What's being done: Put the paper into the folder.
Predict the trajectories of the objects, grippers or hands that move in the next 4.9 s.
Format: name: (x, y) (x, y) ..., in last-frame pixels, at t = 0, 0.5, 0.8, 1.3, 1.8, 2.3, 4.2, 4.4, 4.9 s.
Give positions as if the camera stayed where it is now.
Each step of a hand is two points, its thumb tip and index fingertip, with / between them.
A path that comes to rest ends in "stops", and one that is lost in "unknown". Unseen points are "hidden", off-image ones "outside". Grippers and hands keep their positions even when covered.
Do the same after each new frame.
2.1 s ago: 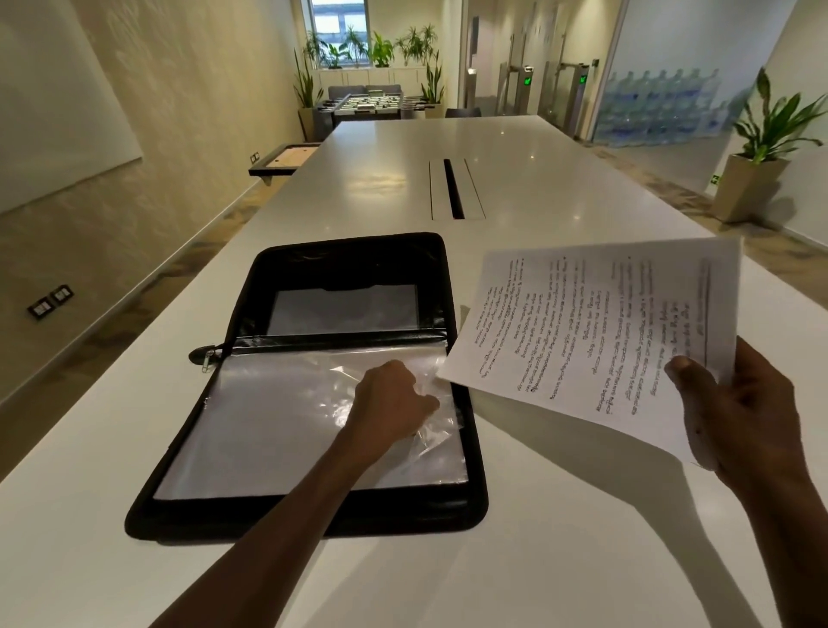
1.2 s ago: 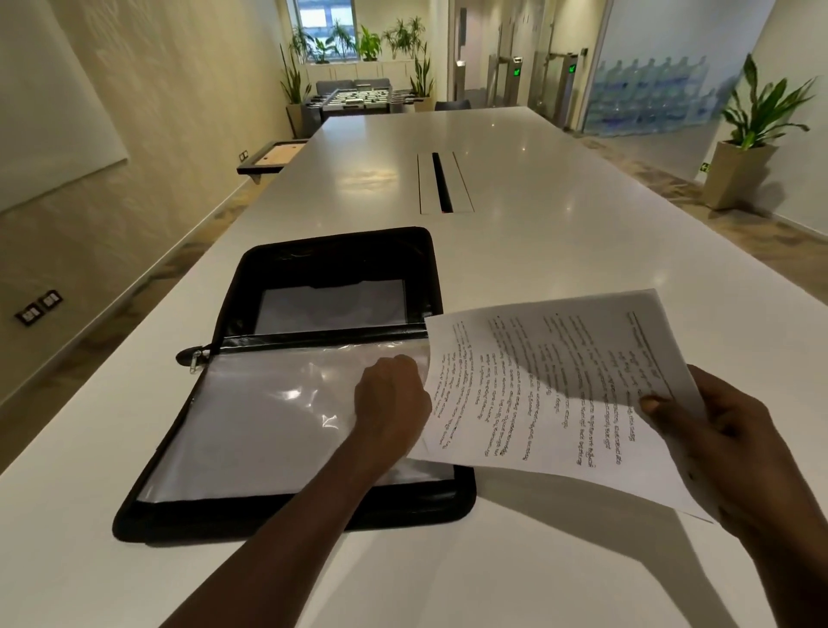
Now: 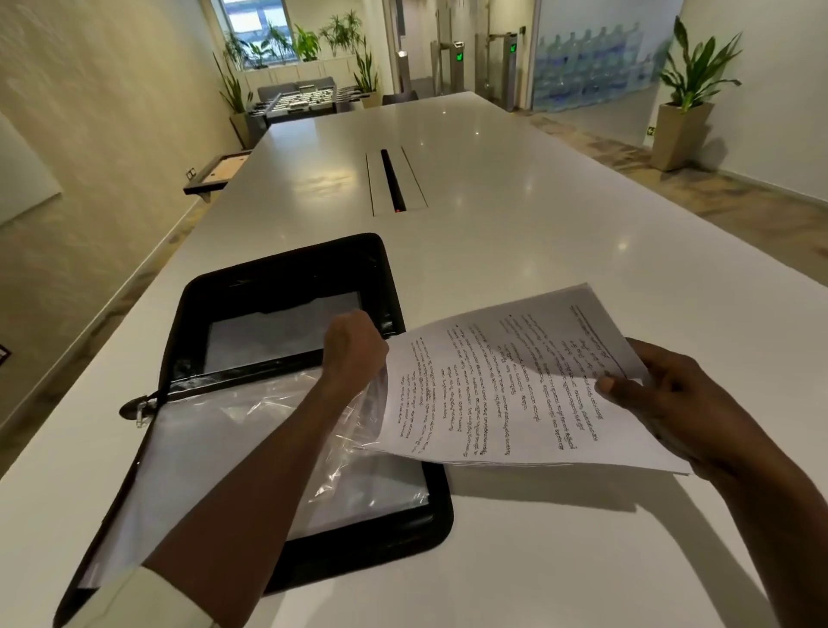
white handwritten paper: (507, 388) (491, 385) (483, 403) (477, 401) (468, 400) (407, 402) (267, 446) (261, 450) (244, 464)
left hand: (369, 333)/(371, 350) (380, 330)/(377, 336) (379, 407)/(363, 380) (366, 461)/(345, 422) (400, 466)/(378, 435) (423, 458)/(416, 443) (454, 485)/(425, 526) (399, 439)/(390, 446) (363, 432)/(372, 413)
right hand: (601, 378)/(583, 350) (582, 371)/(566, 344) (572, 378)/(561, 353) (565, 389)/(553, 361) (551, 394)/(539, 369) (494, 396)/(481, 374) (400, 422)/(404, 424) (414, 438)/(412, 464) (397, 502)/(383, 503)

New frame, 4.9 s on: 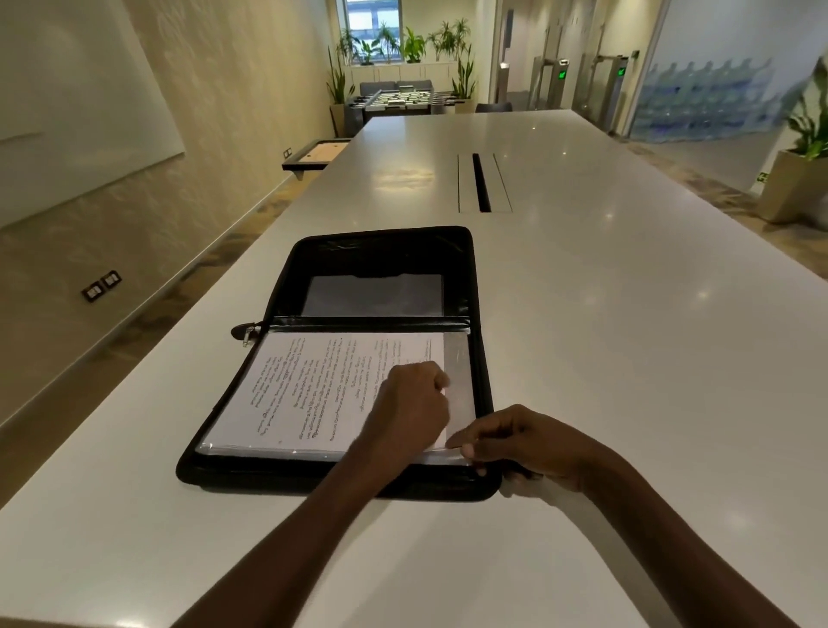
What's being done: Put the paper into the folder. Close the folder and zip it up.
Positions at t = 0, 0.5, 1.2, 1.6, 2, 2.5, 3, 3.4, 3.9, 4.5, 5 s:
white handwritten paper: (336, 388) (336, 388) (336, 388) (336, 388) (332, 394) (348, 391) (366, 368) (385, 364) (389, 376) (389, 376) hidden
black zip folder with blue stripe: (360, 350) (360, 350) (360, 350) (360, 350) (355, 354) (335, 346) (326, 348) (336, 352) (390, 362) (427, 358) (425, 371)
left hand: (438, 386)/(447, 373) (424, 425)/(418, 421) (401, 411)/(379, 367) (313, 311)/(306, 305) (277, 290)/(271, 297) (241, 315)/(245, 313) (220, 363)/(218, 361) (246, 392)/(232, 368) (323, 426)/(315, 370) (398, 447)/(411, 408) (404, 460)/(417, 431)
right hand: (462, 447)/(448, 447) (495, 438)/(490, 455) (399, 453)/(417, 395) (357, 500)/(365, 443) (367, 503)/(373, 491) (448, 451)/(447, 438) (489, 368)/(493, 370) (487, 370)/(498, 358) (502, 367)/(497, 347) (517, 393)/(498, 380) (557, 420)/(519, 395)

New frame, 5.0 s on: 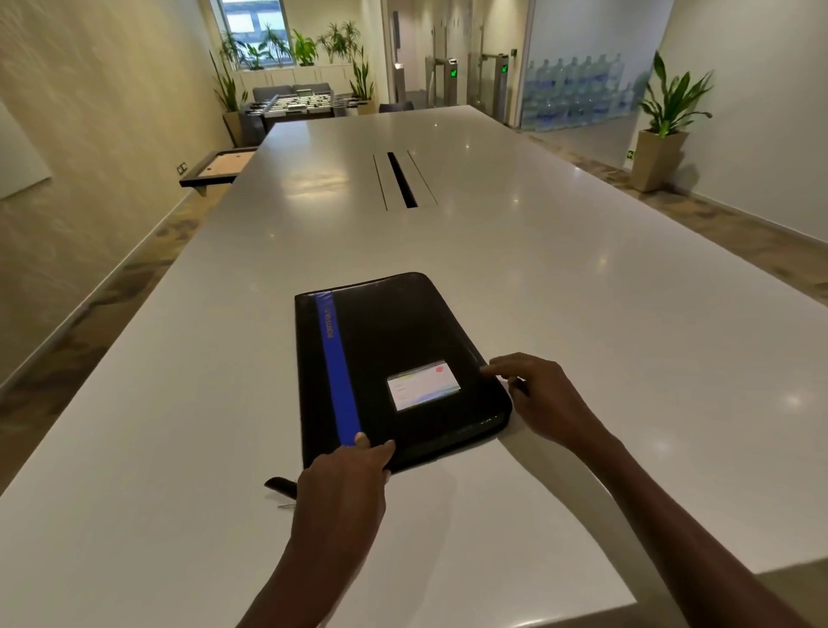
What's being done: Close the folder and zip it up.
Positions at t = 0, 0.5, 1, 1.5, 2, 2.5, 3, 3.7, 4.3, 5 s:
black zip folder with blue stripe: (392, 365) (384, 373) (380, 378) (378, 379) (379, 377) (381, 374) (385, 374) (391, 378) (389, 380) (396, 382)
left hand: (391, 454)/(397, 424) (317, 473)/(310, 441) (297, 523)/(303, 485) (287, 510)/(298, 490) (277, 496)/(296, 485) (266, 494)/(292, 482) (268, 498)/(298, 489) (256, 515)/(286, 502) (248, 515)/(276, 494) (514, 450)/(504, 440)
right hand: (521, 385)/(484, 370) (483, 405)/(465, 388) (287, 559)/(318, 529) (304, 504)/(314, 517) (325, 489)/(336, 508) (369, 480)/(375, 500) (419, 481)/(429, 495) (470, 468)/(473, 486) (519, 436)/(515, 445) (513, 430)/(509, 435)

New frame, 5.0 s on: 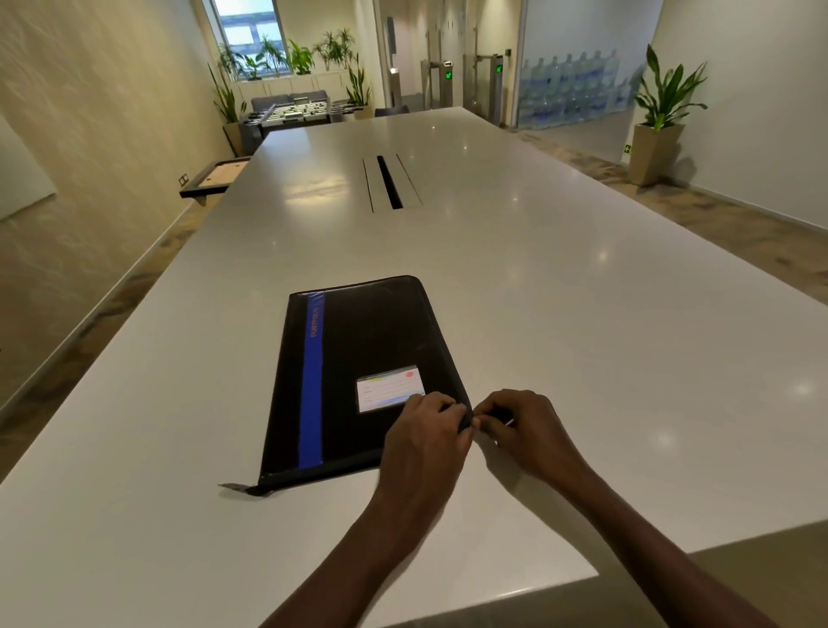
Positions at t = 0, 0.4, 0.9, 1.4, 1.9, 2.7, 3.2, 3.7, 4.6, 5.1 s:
left hand: (475, 437)/(465, 428) (463, 439)/(456, 445) (464, 445)/(460, 435) (472, 422)/(460, 430) (477, 424)/(460, 435) (388, 283)/(392, 268) (393, 272)/(401, 275) (421, 274)/(404, 277) (409, 269)/(395, 266) (393, 269)/(383, 267)
right hand: (477, 419)/(473, 423) (478, 393)/(476, 401) (453, 331)/(449, 337) (440, 292)/(435, 294) (433, 282)/(429, 284) (430, 284)/(427, 284) (426, 275)/(418, 275) (427, 274)/(421, 262) (421, 291)/(442, 279) (418, 291)/(438, 281)

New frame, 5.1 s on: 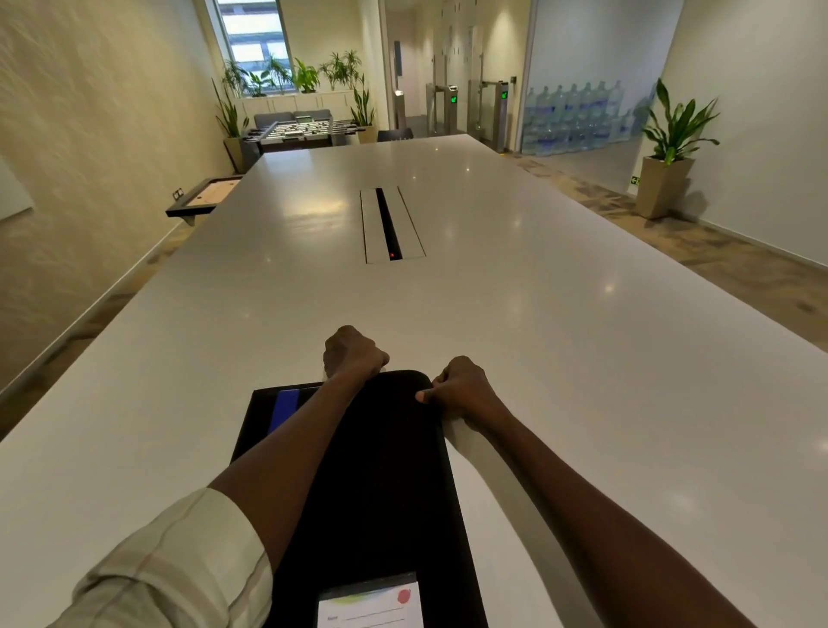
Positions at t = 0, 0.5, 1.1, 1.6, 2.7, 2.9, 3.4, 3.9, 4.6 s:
black zip folder with blue stripe: (356, 518) (358, 517) (345, 519) (344, 520) (333, 566) (335, 562) (310, 563) (125, 568) (95, 593)
left hand: (387, 359)/(374, 355) (348, 362)/(336, 348) (270, 373)/(244, 351) (265, 378)/(247, 363) (214, 555)/(205, 568) (211, 577)/(192, 565) (177, 561)/(174, 554) outside outside
right hand: (419, 399)/(447, 391) (419, 400)/(448, 392) (423, 402)/(448, 392) (423, 404)/(451, 391) (429, 572)/(468, 593) (431, 583)/(457, 587) (407, 593)/(423, 563) (218, 601)/(252, 559) (186, 601)/(226, 583)

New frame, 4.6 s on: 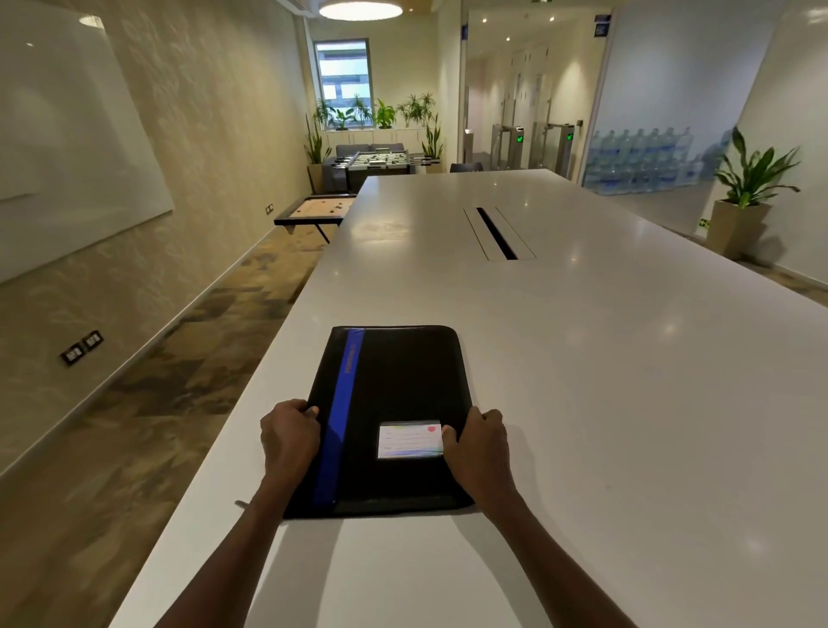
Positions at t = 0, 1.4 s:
left hand: (311, 407)/(308, 406) (341, 417)/(330, 400)
right hand: (448, 422)/(463, 421) (423, 425)/(445, 393)

